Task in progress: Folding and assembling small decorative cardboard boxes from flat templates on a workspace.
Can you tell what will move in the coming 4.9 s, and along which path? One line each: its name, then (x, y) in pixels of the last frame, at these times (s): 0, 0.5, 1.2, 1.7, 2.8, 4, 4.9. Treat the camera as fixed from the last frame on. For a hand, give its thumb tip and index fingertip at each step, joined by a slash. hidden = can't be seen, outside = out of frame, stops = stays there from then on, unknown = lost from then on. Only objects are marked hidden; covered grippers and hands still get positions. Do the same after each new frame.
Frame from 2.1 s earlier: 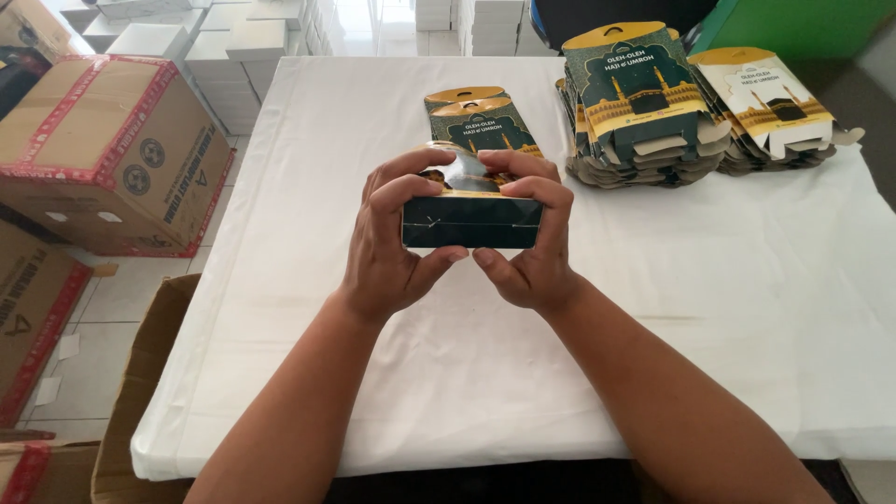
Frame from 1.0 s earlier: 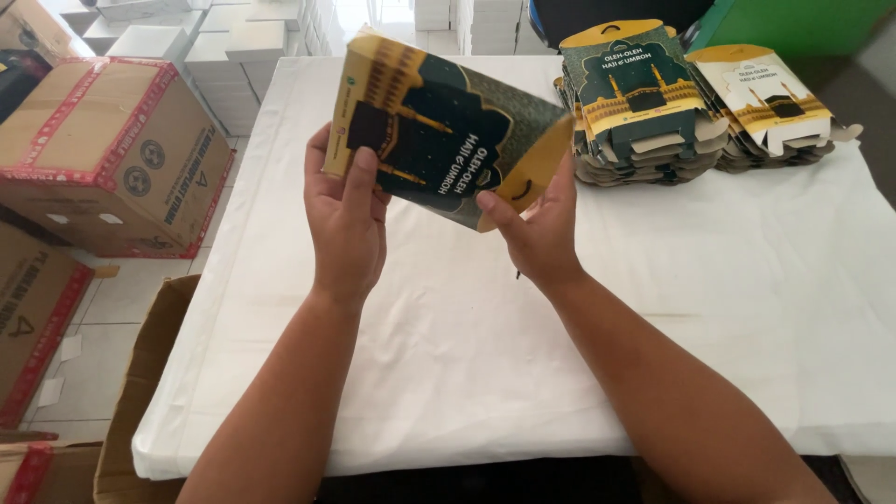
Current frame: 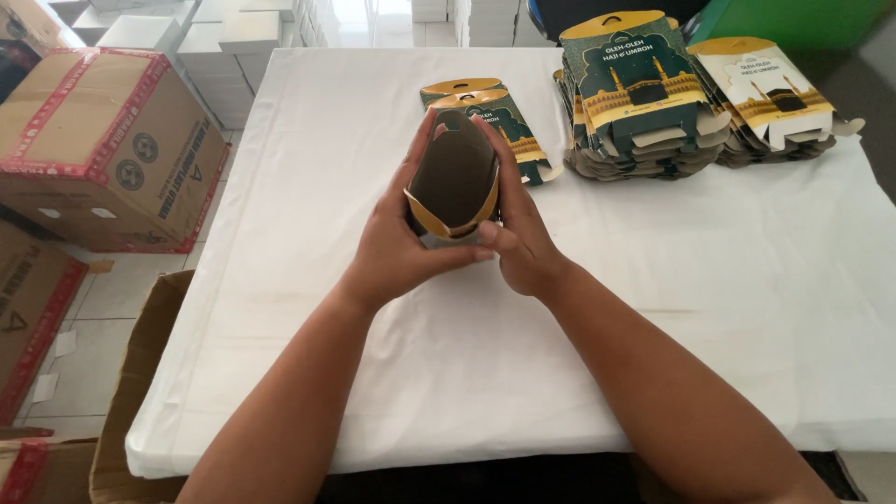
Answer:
green and gold decorative cardboard box: (452, 182) (432, 179) (470, 205) (465, 213) (457, 214) (461, 215) (459, 178)
left hand: (504, 263)/(434, 116) (468, 213)/(378, 103) (498, 251)/(444, 129) (434, 196)/(429, 130) (431, 186)/(414, 216) (442, 178)/(418, 171) (428, 200)/(401, 114)
right hand: (479, 221)/(483, 115) (495, 162)/(493, 158) (534, 217)/(500, 192) (508, 172)/(513, 171) (472, 197)/(507, 184) (505, 180)/(508, 176) (494, 179)/(504, 109)

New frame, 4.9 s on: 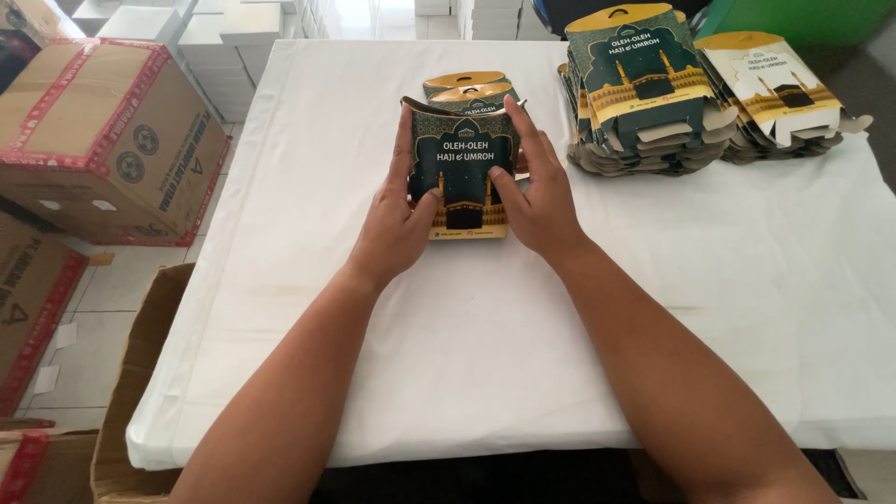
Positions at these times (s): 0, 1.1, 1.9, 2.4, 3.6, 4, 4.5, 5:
green and gold decorative cardboard box: (463, 171) (63, 243) hidden hidden hidden hidden hidden hidden
green and gold decorative cardboard box: (479, 104) (479, 104) (479, 104) (476, 134) (452, 150) (449, 153) (467, 157) (472, 179)
left hand: (432, 194)/(405, 105) (44, 286)/outside (329, 199)/(310, 162) (451, 233)/(442, 205) (417, 158)/(422, 153) (497, 235)/(416, 107) (498, 229)/(414, 109) (460, 208)/(471, 174)
right hand: (498, 172)/(510, 101) (450, 211)/(443, 183) (464, 195)/(463, 189) (454, 153)/(492, 117) (511, 162)/(518, 135) (463, 245)/(448, 150) (498, 184)/(498, 153) (501, 189)/(508, 131)

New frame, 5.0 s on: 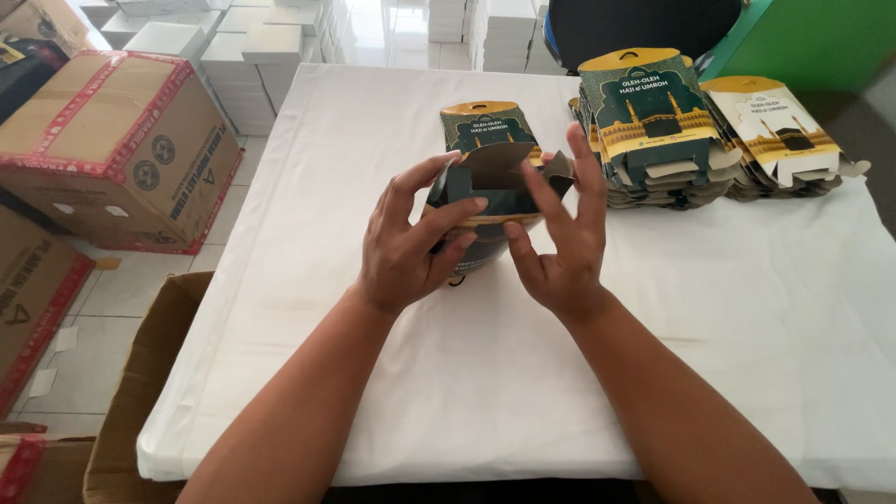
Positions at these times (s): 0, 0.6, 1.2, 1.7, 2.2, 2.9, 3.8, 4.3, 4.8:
green and gold decorative cardboard box: (487, 210) (485, 217) (479, 233) (486, 233) (489, 235) (491, 224) (501, 208) (492, 211) (484, 201)
left hand: (475, 237)/(487, 205) (455, 225)/(465, 210) (453, 220)/(466, 169) (490, 266)/(487, 218) (489, 262)/(491, 239) (482, 254)/(475, 242) (503, 250)/(492, 195) (510, 267)/(507, 228) (493, 257)/(486, 234)
right hand: (515, 221)/(524, 167) (497, 230)/(497, 199) (506, 267)/(530, 227) (501, 257)/(525, 227) (505, 253)/(505, 240) (496, 257)/(510, 241) (535, 207)/(530, 188) (516, 244)/(508, 221) (501, 248)/(493, 230)

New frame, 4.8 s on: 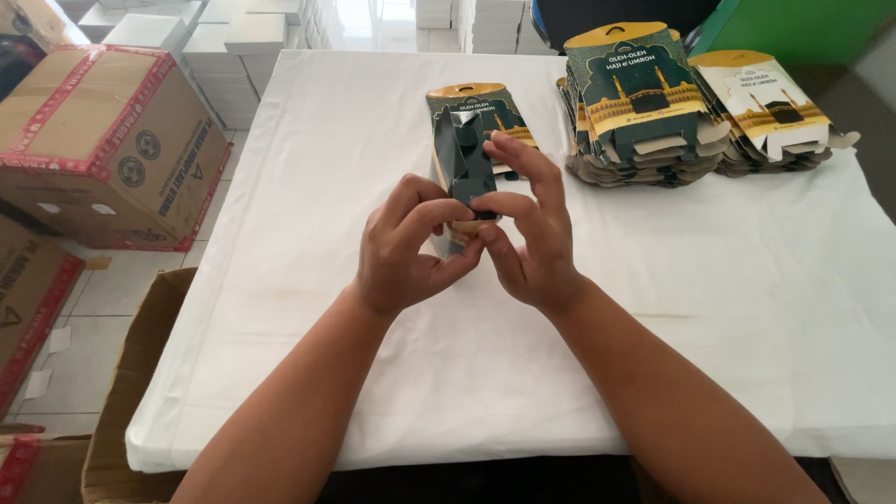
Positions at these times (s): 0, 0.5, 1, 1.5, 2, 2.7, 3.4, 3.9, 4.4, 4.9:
green and gold decorative cardboard box: (466, 179) (464, 175) (467, 171) (487, 200) (485, 194) (475, 194) (460, 197) (461, 197) (465, 177) (441, 187)
left hand: (479, 238)/(470, 214) (477, 229)/(451, 204) (457, 195)/(429, 150) (469, 215)/(477, 181) (479, 219)/(472, 179) (460, 211)/(465, 185) (459, 214)/(474, 187) (463, 216)/(460, 214) (450, 188)/(425, 155) (423, 170)/(367, 133)
right hand: (484, 226)/(477, 209) (479, 236)/(480, 204) (513, 274)/(533, 174) (465, 208)/(480, 190) (480, 192)/(484, 202) (493, 199)/(478, 171) (478, 203)/(479, 185) (480, 207)/(471, 170) (502, 192)/(515, 156) (475, 220)/(518, 154)

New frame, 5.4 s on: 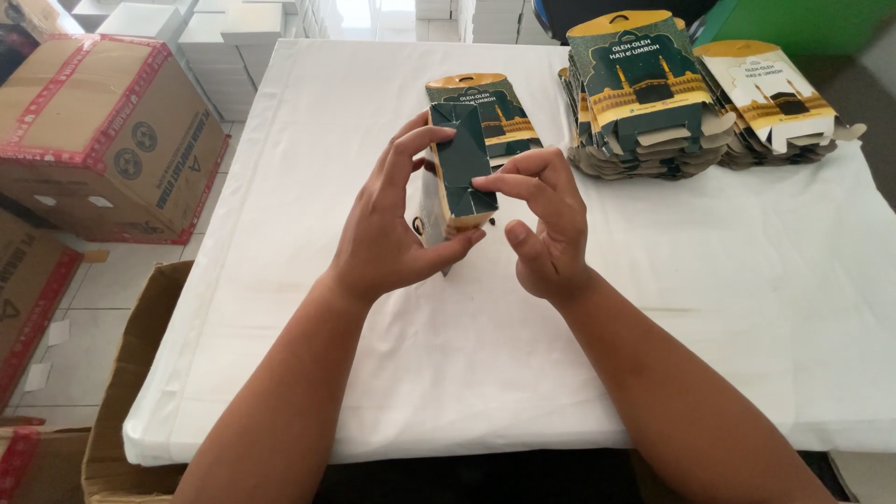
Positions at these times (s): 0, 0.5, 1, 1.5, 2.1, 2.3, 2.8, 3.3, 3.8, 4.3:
green and gold decorative cardboard box: (459, 175) (484, 203) (486, 193) (479, 188) (473, 192) (473, 194) (477, 203) (486, 181) (436, 119) (459, 173)
left hand: (477, 232)/(448, 136) (490, 261)/(477, 194) (479, 247)/(460, 194) (496, 239)/(460, 177) (468, 223)/(406, 104) (470, 216)/(450, 157) (485, 240)/(454, 176) (466, 200)/(470, 175) (345, 134)/(331, 109) (451, 179)/(375, 104)
right hand: (517, 222)/(482, 183) (528, 207)/(512, 160) (492, 200)/(515, 138) (487, 253)/(514, 128) (483, 212)/(513, 143) (479, 223)/(507, 143) (481, 236)/(502, 178) (497, 206)/(543, 135) (471, 196)/(528, 123) (497, 168)/(525, 123)

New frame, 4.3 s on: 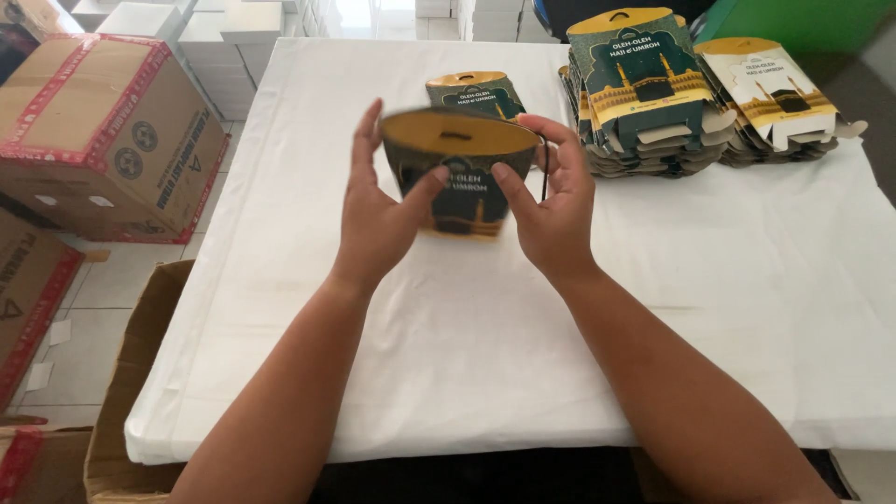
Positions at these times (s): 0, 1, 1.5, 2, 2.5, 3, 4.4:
green and gold decorative cardboard box: (459, 171) (466, 190) (458, 195) (454, 201) (454, 201) (454, 205) (465, 191)
left hand: (452, 177)/(375, 102) (474, 214)/(459, 127) (445, 197)/(422, 113) (410, 174)/(420, 125) (407, 163)/(413, 124) (448, 174)/(424, 192) (425, 174)/(429, 120)
right hand: (498, 166)/(525, 120) (516, 189)/(492, 169) (513, 184)/(512, 174) (490, 187)/(495, 152) (487, 185)/(498, 146) (477, 195)/(496, 170) (498, 171)/(511, 110)

